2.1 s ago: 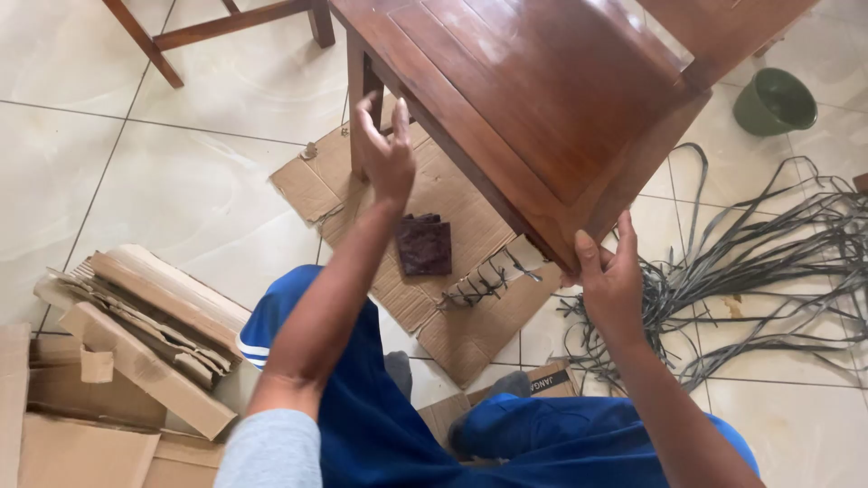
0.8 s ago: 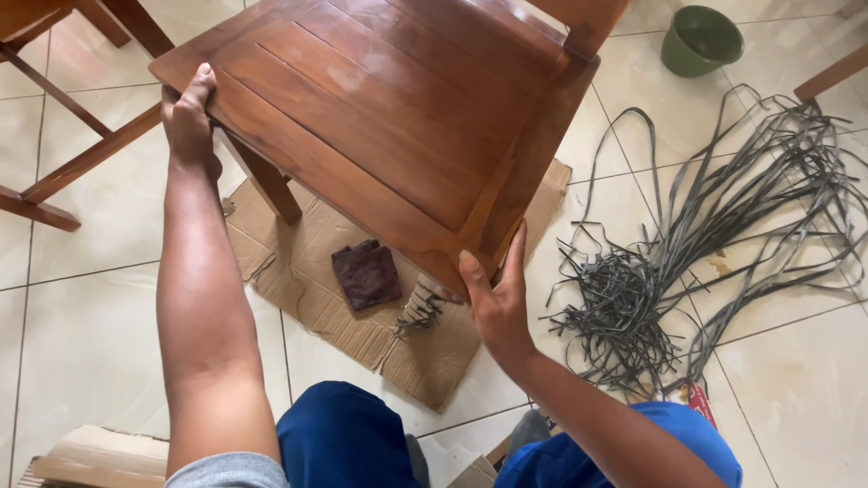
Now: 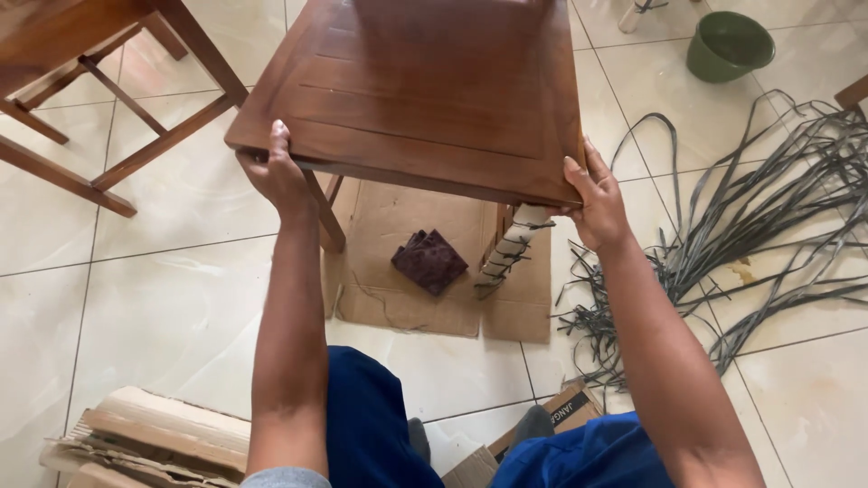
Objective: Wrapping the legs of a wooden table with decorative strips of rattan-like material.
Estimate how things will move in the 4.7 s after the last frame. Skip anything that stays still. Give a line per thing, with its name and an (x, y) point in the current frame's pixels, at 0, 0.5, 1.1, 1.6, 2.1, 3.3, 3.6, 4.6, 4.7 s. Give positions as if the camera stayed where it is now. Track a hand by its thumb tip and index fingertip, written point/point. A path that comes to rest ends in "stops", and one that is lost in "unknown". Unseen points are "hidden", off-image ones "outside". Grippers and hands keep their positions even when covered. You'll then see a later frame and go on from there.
wooden chair: (420, 88) (400, 121) (397, 124) (390, 118) (391, 108) (450, 99) (463, 113) (445, 139) (445, 139)
left hand: (281, 120)/(251, 127) (287, 217)/(246, 233) (293, 223)/(259, 221) (267, 215)/(245, 218) (255, 194)/(236, 204) (389, 235)/(381, 223) (440, 254)/(415, 229) (427, 268)/(427, 255) (432, 278)/(428, 267)
right hand: (568, 159)/(578, 130) (594, 153)/(582, 147) (603, 160)/(588, 163) (590, 160)/(580, 167) (586, 152)/(574, 159) (596, 114)/(602, 95) (563, 139)/(559, 119) (516, 249)/(524, 218) (493, 272)/(497, 250)

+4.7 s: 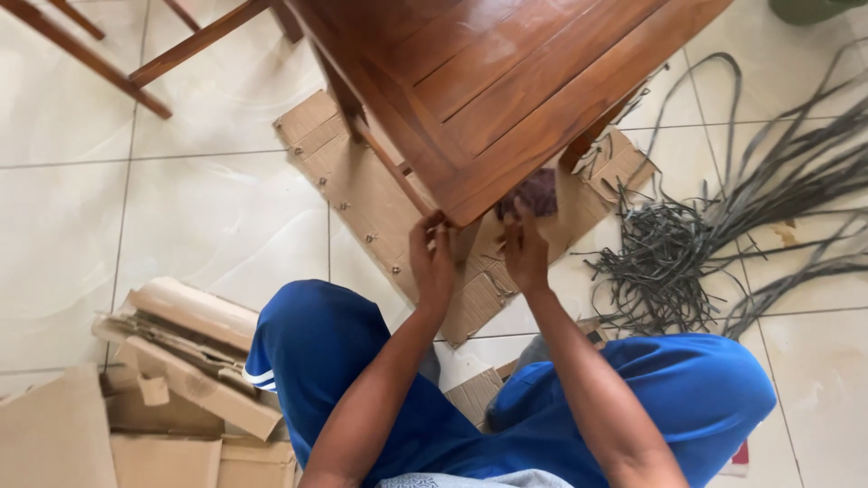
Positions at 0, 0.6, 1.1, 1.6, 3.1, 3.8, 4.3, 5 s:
folded cardboard piece: (197, 306) (197, 306) (197, 306) (223, 321) (429, 241) (442, 251) stops
dark rattan strip: hidden hidden hidden hidden hidden hidden (618, 280) (504, 302)
left hand: (441, 226)/(440, 214) (403, 304)/(400, 299) (329, 337)/(324, 335) (328, 334)/(324, 326) (448, 261)/(406, 228) (492, 321)/(489, 313) (504, 335)/(501, 329) (505, 313)/(507, 317)
right hand: (510, 223)/(516, 201) (420, 322)/(421, 316) (395, 329)/(395, 321) (392, 321)/(391, 319) (446, 292)/(454, 274) (507, 302)/(514, 294) (609, 293)/(611, 281) (508, 290)/(500, 294)

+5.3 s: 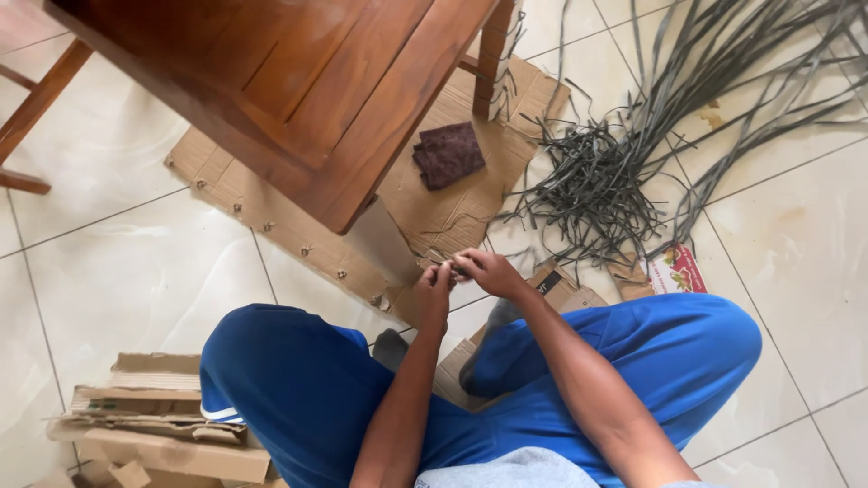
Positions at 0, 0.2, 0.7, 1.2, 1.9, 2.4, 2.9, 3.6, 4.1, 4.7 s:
folded cardboard piece: (384, 247) (384, 247) (384, 247) (384, 241) (362, 248) (350, 255) (339, 257) (311, 258) stops
dark rattan strip: (449, 268) (443, 265) (474, 217) (420, 191) (388, 228) (317, 221) (328, 234) (343, 230) (352, 237) (364, 236)
left hand: (448, 262)/(453, 266) (426, 264)/(430, 264) (397, 260)/(335, 248) (379, 241)/(343, 206) (386, 242)/(348, 211) (317, 210)/(335, 216) (309, 220)/(325, 214) (333, 233)/(337, 225) (345, 239)/(351, 244) (372, 260)/(368, 264)
right hand: (454, 263)/(451, 264) (461, 269)/(463, 276) (480, 211)/(472, 212) (423, 194)/(405, 189) (358, 246)/(377, 215) (359, 239)/(371, 220) (349, 242)/(374, 218) (365, 234)/(384, 220) (369, 243)/(372, 245) (368, 237)/(376, 235)

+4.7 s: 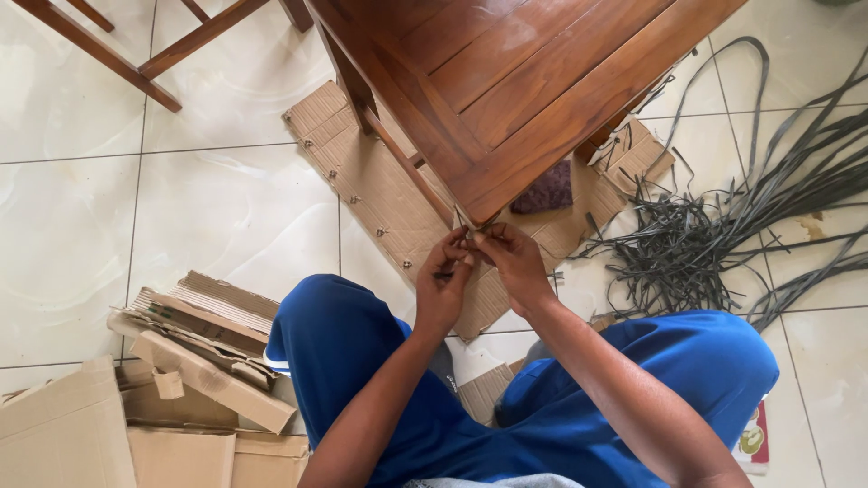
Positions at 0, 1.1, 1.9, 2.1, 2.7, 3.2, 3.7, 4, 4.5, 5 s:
left hand: (471, 258)/(466, 261) (468, 249)/(469, 245) (457, 248)/(459, 250) (432, 232)/(455, 238) (460, 235)/(462, 239) (462, 256)/(463, 246) (455, 253)/(456, 252) (441, 236)/(443, 237) (439, 231)/(446, 225) (458, 258)/(465, 252)
right hand: (472, 236)/(478, 237) (469, 241)/(472, 245) (471, 252)/(471, 249) (472, 252)/(469, 251) (479, 245)/(476, 241) (474, 252)/(469, 249) (481, 251)/(477, 242) (490, 237)/(486, 232) (491, 244)/(479, 237) (479, 251)/(468, 238)

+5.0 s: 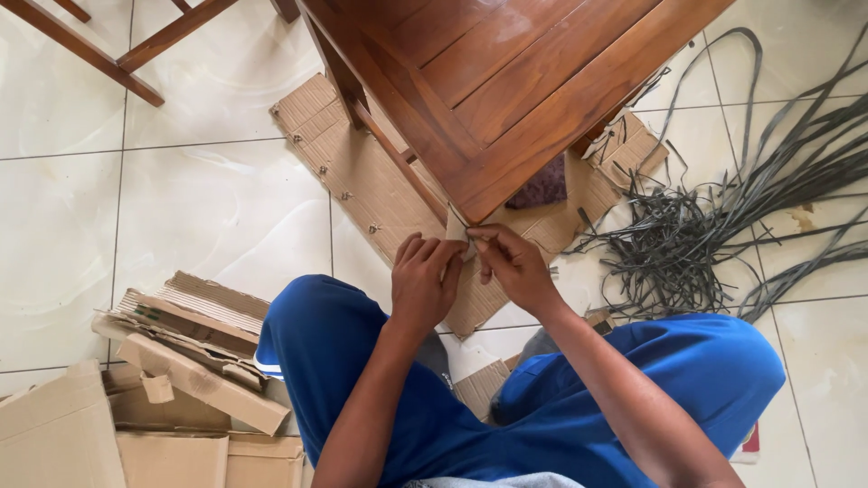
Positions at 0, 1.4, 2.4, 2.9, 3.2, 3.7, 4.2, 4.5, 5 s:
left hand: (459, 253)/(466, 247) (465, 236)/(467, 239) (462, 239)/(459, 238) (457, 225)/(459, 229) (464, 225)/(467, 229) (480, 248)/(468, 245) (529, 298)/(526, 289) (510, 325)/(508, 314) (512, 330)/(511, 319)
right hand: (480, 246)/(469, 233) (476, 241)/(478, 236) (467, 252)/(465, 240) (477, 249)/(476, 246) (481, 255)/(473, 250) (482, 257)/(479, 249) (522, 286)/(520, 285) (555, 292)/(556, 286) (622, 291)/(621, 287)

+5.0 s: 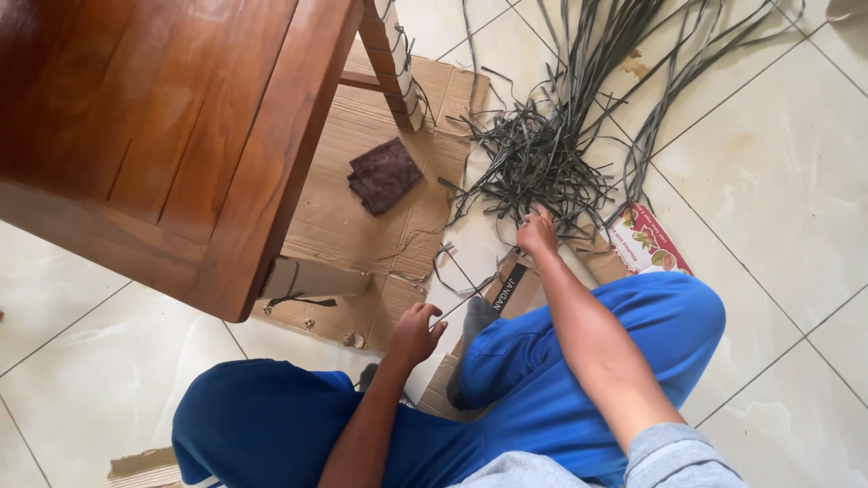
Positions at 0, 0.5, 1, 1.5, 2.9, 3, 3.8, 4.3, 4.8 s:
dark rattan strip: hidden (529, 215) (485, 244) (435, 291) (410, 248) (395, 233) (306, 263) (345, 278) (347, 296)
left hand: (444, 326)/(439, 315) (444, 323)/(440, 312) (438, 319)/(436, 309) (433, 293)/(427, 287) (396, 294)/(393, 288) (368, 303)/(363, 297) (288, 285)/(289, 280) (322, 303)/(329, 301) (344, 296)/(349, 297)
right hand: (525, 224)/(525, 220) (521, 229)/(517, 222) (482, 238)/(484, 228) (436, 304)/(430, 292) (406, 242)/(407, 244) (394, 228)/(396, 231) (352, 229)/(360, 226) (358, 265)/(360, 270) (354, 302)/(353, 304)

